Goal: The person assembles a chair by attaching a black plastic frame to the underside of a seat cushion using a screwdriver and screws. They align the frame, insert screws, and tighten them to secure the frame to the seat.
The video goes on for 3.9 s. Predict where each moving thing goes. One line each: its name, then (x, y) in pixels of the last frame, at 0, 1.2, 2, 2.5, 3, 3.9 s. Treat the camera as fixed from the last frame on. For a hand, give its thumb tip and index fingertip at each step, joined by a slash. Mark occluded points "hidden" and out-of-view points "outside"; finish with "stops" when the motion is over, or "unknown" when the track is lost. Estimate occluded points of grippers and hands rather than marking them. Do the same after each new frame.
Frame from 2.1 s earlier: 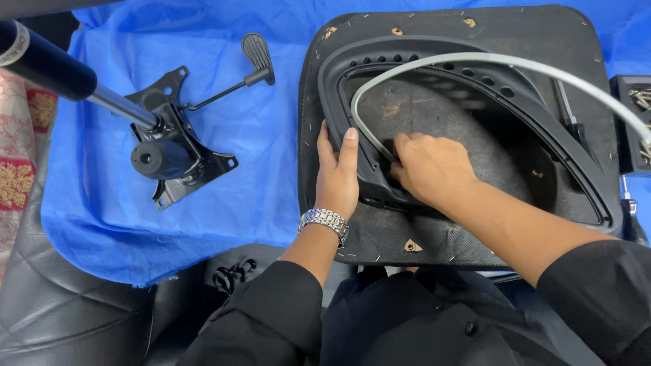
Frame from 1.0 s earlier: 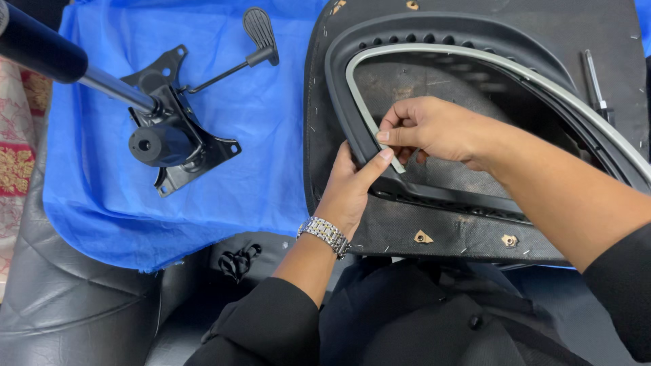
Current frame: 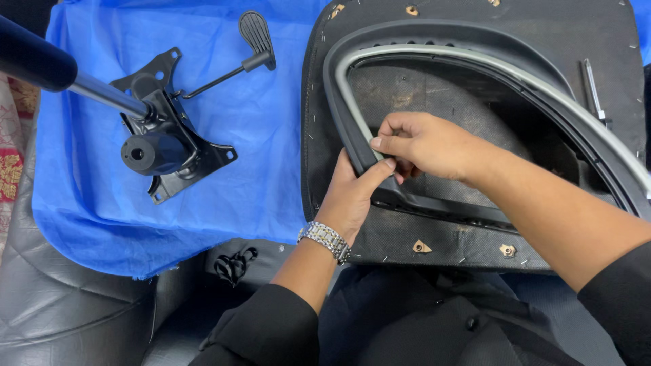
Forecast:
black plastic armrest frame: (437, 41) (455, 32) (440, 28) (466, 34) (481, 50) (484, 60)
curved light grey trim strip: (488, 59) (517, 55) (532, 71) (478, 50) (508, 73) (526, 93)
left hand: (390, 161)/(382, 144) (351, 70)/(317, 37) (380, 63)/(386, 30) (389, 80)/(416, 35) (401, 105)/(408, 45) (392, 104)/(366, 50)
right hand: (376, 143)/(386, 158) (385, 124)/(393, 84) (450, 72)/(421, 37) (495, 71)/(471, 49) (539, 100)/(527, 80) (629, 208)/(615, 176)

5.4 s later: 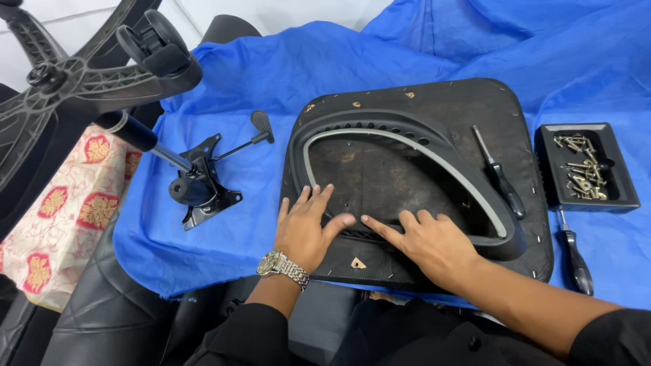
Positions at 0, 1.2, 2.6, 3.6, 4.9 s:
black plastic armrest frame: (376, 124) (324, 136) (366, 130) (370, 122) (370, 122)
black-handled screwdriver: (493, 168) (493, 168) (477, 201) (466, 195) (466, 195)
left hand: (350, 219)/(327, 185) (334, 184)/(329, 180) (328, 169)/(334, 157) (375, 184)/(372, 171) (342, 162)/(352, 171)
right hand: (408, 247)/(364, 214) (433, 181)/(428, 185) (475, 232)/(481, 213) (554, 182)/(562, 181) (348, 166)/(352, 163)

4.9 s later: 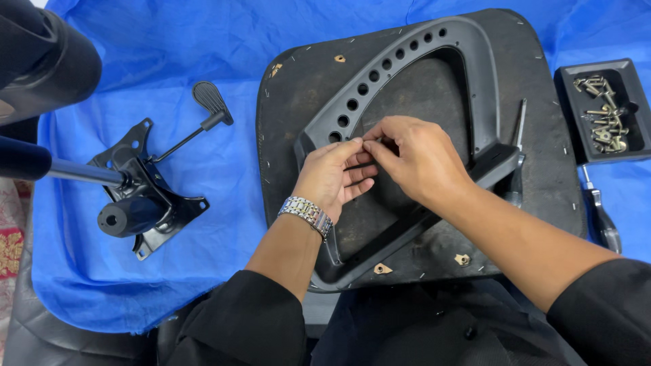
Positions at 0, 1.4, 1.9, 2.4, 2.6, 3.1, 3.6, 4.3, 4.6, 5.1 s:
black plastic armrest frame: (378, 70) (389, 77) (391, 77) (393, 77) (394, 76) (386, 81) (390, 78) (388, 79) (390, 86) (392, 80)
black-handled screwdriver: (518, 155) (518, 155) (518, 155) (518, 155) (518, 155) (518, 155) (531, 156) (530, 97) (413, 151) (407, 155)
left hand: (357, 138)/(369, 147) (358, 118)/(353, 130) (361, 117)/(356, 131) (365, 117)/(357, 129) (365, 117)/(358, 130) (358, 121)/(354, 130) (361, 118)/(358, 130) (362, 131)/(352, 131) stops
right hand: (373, 146)/(375, 139) (362, 150)/(366, 156) (360, 152)/(369, 157) (363, 152)/(372, 159) (366, 145)/(371, 157) (532, 107)/(529, 111) (524, 206)/(555, 164) (540, 109)/(575, 83) (423, 155)/(438, 131) (411, 166)/(425, 142)

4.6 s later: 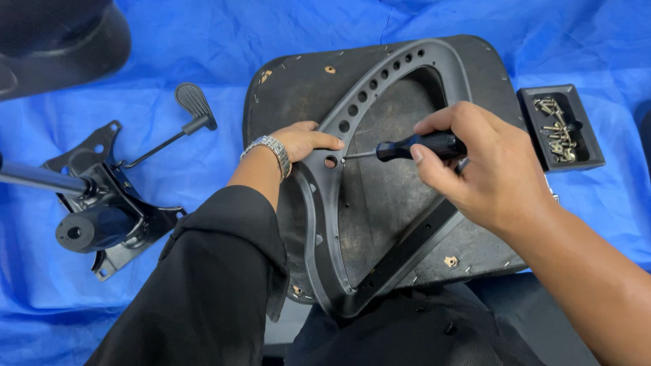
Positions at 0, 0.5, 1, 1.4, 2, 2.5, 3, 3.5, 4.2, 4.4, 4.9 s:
black-handled screwdriver: (402, 149) (396, 153) (393, 153) (387, 150) (372, 145) (370, 146) (369, 157) (371, 160) (369, 164) (383, 155) (378, 156)
right hand: (415, 153)/(428, 129) (405, 162)/(416, 140) (404, 163)/(414, 142) (395, 148)/(416, 130) (374, 138)/(396, 116) (369, 133)/(385, 114) (381, 177)/(378, 155) (372, 175)/(361, 145) (386, 190)/(375, 168) (397, 162)/(413, 149) (381, 175)/(386, 136)

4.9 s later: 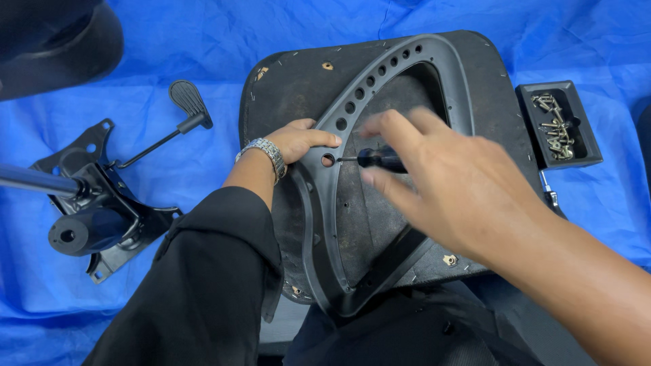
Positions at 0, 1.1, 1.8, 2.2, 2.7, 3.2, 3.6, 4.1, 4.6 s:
black-handled screwdriver: (376, 159) (366, 159) (377, 163) (370, 161) (341, 163) (364, 159) (354, 158) (363, 156) (423, 106)
right hand: (380, 177)/(385, 139) (375, 162)/(391, 149) (380, 186)/(371, 158) (379, 180)/(373, 148) (368, 186)/(353, 168) (367, 169)/(378, 157) (366, 175)/(365, 158) (368, 171)/(370, 147) (426, 135)/(426, 119)

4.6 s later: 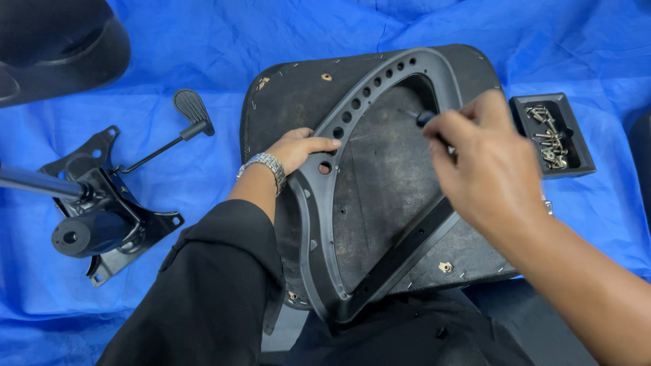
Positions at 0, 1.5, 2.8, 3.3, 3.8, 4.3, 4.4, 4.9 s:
black plastic armrest frame: (361, 98) (363, 100) (346, 110) (341, 122) stops
black-handled screwdriver: (427, 120) (385, 166) (397, 189) (397, 189) (397, 189) (397, 189) (397, 189) (401, 174)
small metal screw: hidden hidden (386, 108) (359, 120) (359, 123) hidden hidden hidden
left hand: (338, 142)/(328, 144) (388, 170)/(384, 168) (335, 123)/(347, 122) (342, 126)/(362, 122) (346, 125)/(365, 122) (352, 117)/(355, 119) stops
right hand: (430, 147)/(430, 132) (523, 118)/(519, 114) (392, 105)/(392, 108) (363, 117)/(365, 120) (362, 117)/(369, 125) (403, 178)/(392, 150) (411, 202)/(389, 166) (421, 163)/(417, 156)

